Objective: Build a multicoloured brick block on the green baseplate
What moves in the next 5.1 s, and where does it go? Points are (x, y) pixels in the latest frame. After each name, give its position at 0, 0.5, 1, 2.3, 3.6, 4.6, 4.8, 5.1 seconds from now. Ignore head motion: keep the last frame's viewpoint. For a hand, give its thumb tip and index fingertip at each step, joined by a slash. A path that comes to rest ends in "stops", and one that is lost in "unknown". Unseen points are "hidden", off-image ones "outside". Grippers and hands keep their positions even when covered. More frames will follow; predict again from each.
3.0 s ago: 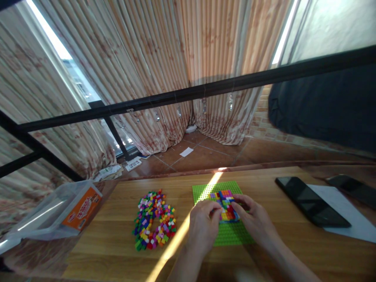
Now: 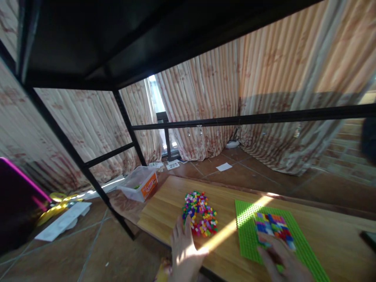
pile of loose multicoloured bricks: (199, 213) (202, 214) (198, 210) (203, 217) (202, 221) (202, 217) stops
small dark green brick: hidden hidden hidden hidden hidden (242, 234) (291, 239) (310, 243)
left hand: (202, 251)/(189, 216) (198, 236)/(188, 209) (195, 226)/(191, 208) (186, 196)/(186, 191) (184, 189)/(189, 190) (215, 194)/(218, 191) (244, 212)/(250, 209) (263, 225)/(270, 221)

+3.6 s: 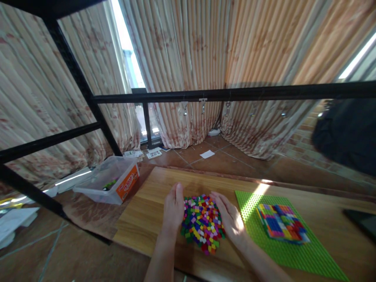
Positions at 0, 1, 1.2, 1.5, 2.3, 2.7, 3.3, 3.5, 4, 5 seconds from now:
green baseplate with multicoloured brick block: (281, 227) (281, 227) (281, 227) (281, 227) (280, 223) (279, 224) (297, 242) stops
small dark green brick: hidden (256, 235) (308, 233) (323, 233) (309, 229) (321, 226) (320, 225) (315, 225) stops
left hand: (179, 186)/(184, 185) (220, 189)/(221, 185) (256, 208)/(261, 203) (276, 219)/(281, 214) (282, 226)/(272, 199) (293, 240)/(266, 201) (300, 255)/(283, 242) (301, 257)/(287, 246) (301, 257)/(288, 248) (301, 257)/(285, 244)
right hand: (217, 199)/(210, 194) (257, 237)/(251, 233) (312, 240)/(303, 233) (327, 239)/(318, 234) (314, 234)/(307, 234) (323, 228)/(317, 228) (324, 226)/(315, 224) (318, 226)/(310, 224) (318, 223)/(308, 222) (322, 221)/(312, 220)

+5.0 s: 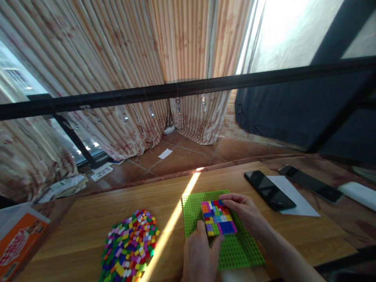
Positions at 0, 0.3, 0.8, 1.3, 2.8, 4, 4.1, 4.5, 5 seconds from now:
small red brick: hidden hidden hidden hidden hidden (203, 204) (205, 205) (218, 199) (217, 196)
left hand: (217, 237)/(209, 229) (216, 237)/(209, 229) (217, 239)/(209, 230) (206, 241)/(205, 229) (151, 228)/(157, 227) (203, 213)/(208, 212) (205, 212)/(210, 212) (204, 211)/(208, 207) (198, 208)/(197, 202)
right hand: (222, 200)/(220, 199) (222, 200)/(220, 200) (230, 193)/(226, 189) (224, 197)/(222, 196) (217, 199)/(215, 197) (206, 212)/(201, 210) (208, 211)/(204, 212) (219, 200)/(219, 206) (216, 194)/(218, 200)

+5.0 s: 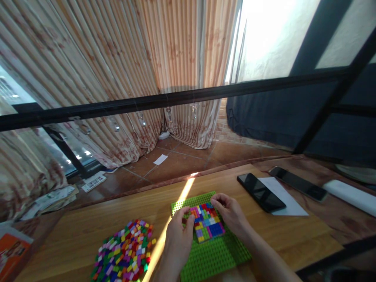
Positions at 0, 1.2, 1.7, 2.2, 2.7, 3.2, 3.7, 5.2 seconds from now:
small yellow brick: hidden hidden (155, 244) (155, 244) (160, 247) (216, 210) (212, 208) (212, 210)
left hand: (193, 215)/(192, 209) (192, 216)/(193, 210) (148, 206)/(152, 202) (115, 217)/(122, 211) (116, 218)/(122, 213) (174, 220)/(177, 212) (193, 220)/(191, 209) (195, 222)/(194, 210)
right hand: (211, 200)/(212, 205) (212, 200)/(211, 205) (214, 203)/(212, 203) (161, 248)/(155, 244) (162, 247)/(161, 255) (217, 210)/(217, 209) (213, 207)/(211, 209) (209, 208)/(214, 200)

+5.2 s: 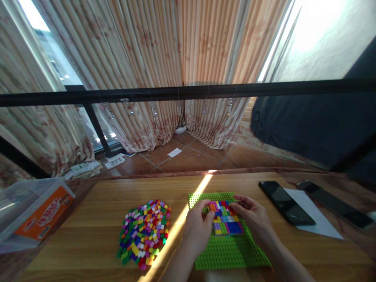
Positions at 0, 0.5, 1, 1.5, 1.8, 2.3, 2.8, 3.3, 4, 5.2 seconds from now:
left hand: (213, 212)/(213, 202) (207, 207)/(207, 200) (164, 187)/(166, 183) (136, 188)/(139, 185) (132, 189)/(134, 187) (133, 190)/(136, 187) (135, 190)/(137, 187) (156, 191)/(158, 187) (207, 207)/(209, 201) (213, 210)/(214, 203)
right hand: (230, 203)/(233, 198) (238, 197)/(238, 195) (194, 250)/(187, 252) (164, 271)/(156, 269) (157, 267)/(149, 262) (163, 260)/(154, 262) (158, 258)/(153, 264) (213, 225)/(211, 225) (235, 206)/(234, 207) (232, 205)/(232, 203)

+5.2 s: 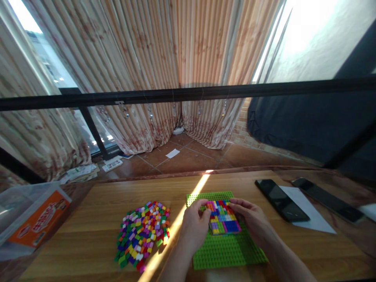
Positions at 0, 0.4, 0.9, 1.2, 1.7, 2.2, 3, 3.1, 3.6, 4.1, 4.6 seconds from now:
small lime-yellow brick: hidden hidden hidden hidden (163, 245) (166, 244) (175, 228) (186, 215) (237, 202) (229, 204) (233, 203)
left hand: (210, 209)/(211, 202) (200, 203)/(201, 197) (164, 191)/(165, 187) (162, 192)/(165, 188) (162, 192)/(164, 188) (164, 193)/(165, 189) (169, 192)/(168, 189) (171, 193)/(170, 190) (194, 203)/(195, 200) (205, 208)/(207, 206) (204, 209)/(208, 207)
right hand: (228, 204)/(229, 202) (237, 197)/(236, 197) (181, 249)/(173, 252) (169, 248)/(162, 249) (171, 247)/(163, 246) (168, 249)/(163, 248) (179, 229)/(174, 231) (191, 218)/(186, 219) (238, 205)/(234, 202) (232, 206)/(229, 209) (233, 201)/(231, 200)

